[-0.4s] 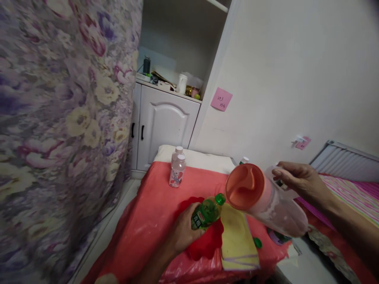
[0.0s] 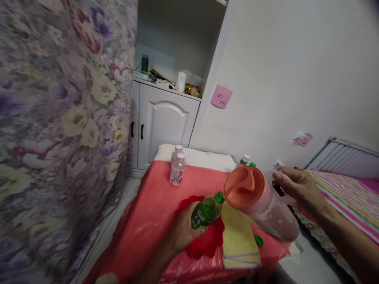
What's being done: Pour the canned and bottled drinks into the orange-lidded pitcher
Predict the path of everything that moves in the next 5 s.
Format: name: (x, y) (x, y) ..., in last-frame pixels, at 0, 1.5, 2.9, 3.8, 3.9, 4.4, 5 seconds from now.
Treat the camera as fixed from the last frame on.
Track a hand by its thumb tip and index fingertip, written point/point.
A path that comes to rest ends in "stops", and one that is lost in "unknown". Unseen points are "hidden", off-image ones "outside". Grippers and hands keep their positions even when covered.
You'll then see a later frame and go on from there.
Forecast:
green plastic bottle: hidden (199, 205) hidden (204, 210) stops
green bottle cap: (259, 241) (259, 241) (249, 251) (223, 195) (224, 194) (218, 193) (218, 194)
right hand: (272, 173)/(279, 188) (276, 217)/(268, 213) (248, 257)/(245, 248) (222, 201)/(221, 189) (222, 199)/(222, 189) (221, 197)/(213, 189) (223, 193)/(211, 197)

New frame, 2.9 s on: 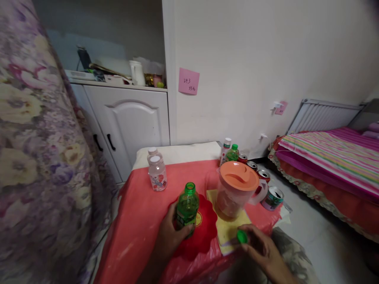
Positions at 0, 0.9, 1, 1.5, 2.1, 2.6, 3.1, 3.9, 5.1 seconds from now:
green bottle cap: (242, 236) (203, 192) (204, 191) (196, 194) (194, 196) (195, 195) (194, 192) (195, 191) (196, 189)
right hand: (241, 243)/(238, 234) (203, 200)/(199, 188) (202, 198)/(200, 187) (199, 198)/(188, 192) (199, 194)/(187, 202) (195, 198)/(191, 198) (193, 194)/(187, 184) (194, 197)/(195, 186) (199, 187)/(191, 180)

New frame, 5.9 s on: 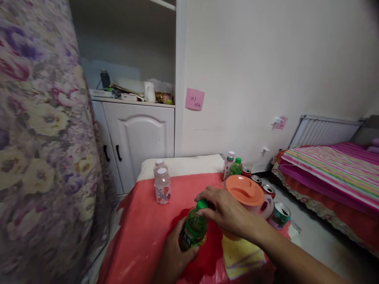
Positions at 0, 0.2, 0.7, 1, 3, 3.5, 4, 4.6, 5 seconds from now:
green plastic bottle: (195, 227) (195, 226) (201, 203) (213, 169) (218, 167) stops
green bottle cap: (203, 204) (202, 204) (212, 176) (222, 149) hidden (221, 153) stops
clear bottle with cartoon label: (163, 188) (163, 188) (163, 188) (163, 188) (163, 188) (163, 188) (158, 192) (167, 210) (199, 238)
white bottle cap: (162, 171) (162, 171) (162, 171) (162, 171) (162, 171) hidden hidden (182, 204) (223, 236)
left hand: (198, 246)/(193, 215) (196, 246)/(192, 215) (189, 233)/(181, 212) (187, 230)/(182, 215) unknown
right hand: (199, 213)/(197, 205) (199, 214)/(195, 202) (210, 182)/(206, 176) (220, 153)/(217, 149) (216, 151)/(212, 147) (164, 183)/(155, 175) (157, 187)/(158, 180) (181, 210)/(176, 197) (218, 250)/(214, 225)

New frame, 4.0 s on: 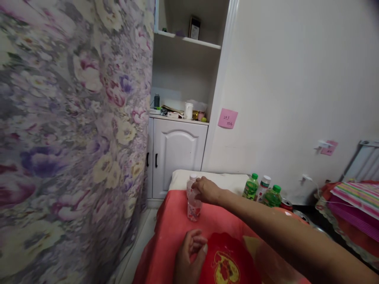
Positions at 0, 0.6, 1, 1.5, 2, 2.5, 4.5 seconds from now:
clear bottle with cartoon label: (194, 204) (210, 227) (242, 270) (236, 263) (236, 265) (236, 266) (226, 253)
white bottle cap: hidden (228, 225) (284, 279) (272, 266) (275, 269) (278, 271) outside
right hand: (194, 198)/(194, 191) (224, 231)/(218, 215) outside/(269, 261) (266, 278)/(264, 254) (272, 283)/(266, 259) outside/(268, 257) outside

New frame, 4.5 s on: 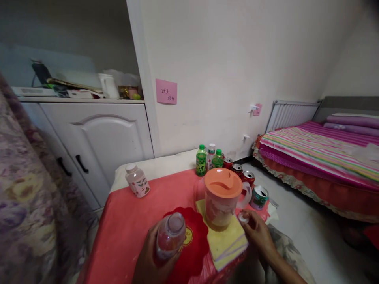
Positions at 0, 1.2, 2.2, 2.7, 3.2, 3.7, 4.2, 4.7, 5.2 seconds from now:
clear pitcher with orange lid: (221, 199) (221, 201) (220, 217) (220, 218) (218, 216) (217, 211) stops
clear bottle with cartoon label: (170, 237) (173, 235) (176, 238) (178, 239) stops
right hand: (242, 221)/(244, 220) (247, 185)/(247, 199) (238, 178)/(246, 194) (229, 182)/(238, 192) (219, 181)/(233, 189) (213, 180)/(231, 184) (210, 179)/(229, 183) (207, 180)/(225, 183) (206, 179)/(225, 182)

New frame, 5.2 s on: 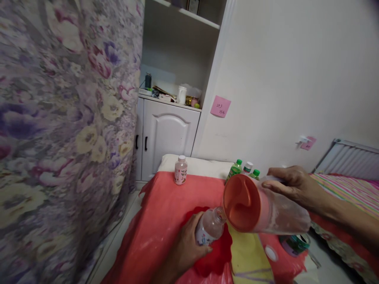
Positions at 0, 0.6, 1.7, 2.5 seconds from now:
right hand: (261, 182)/(275, 192) (265, 178)/(283, 188) stops

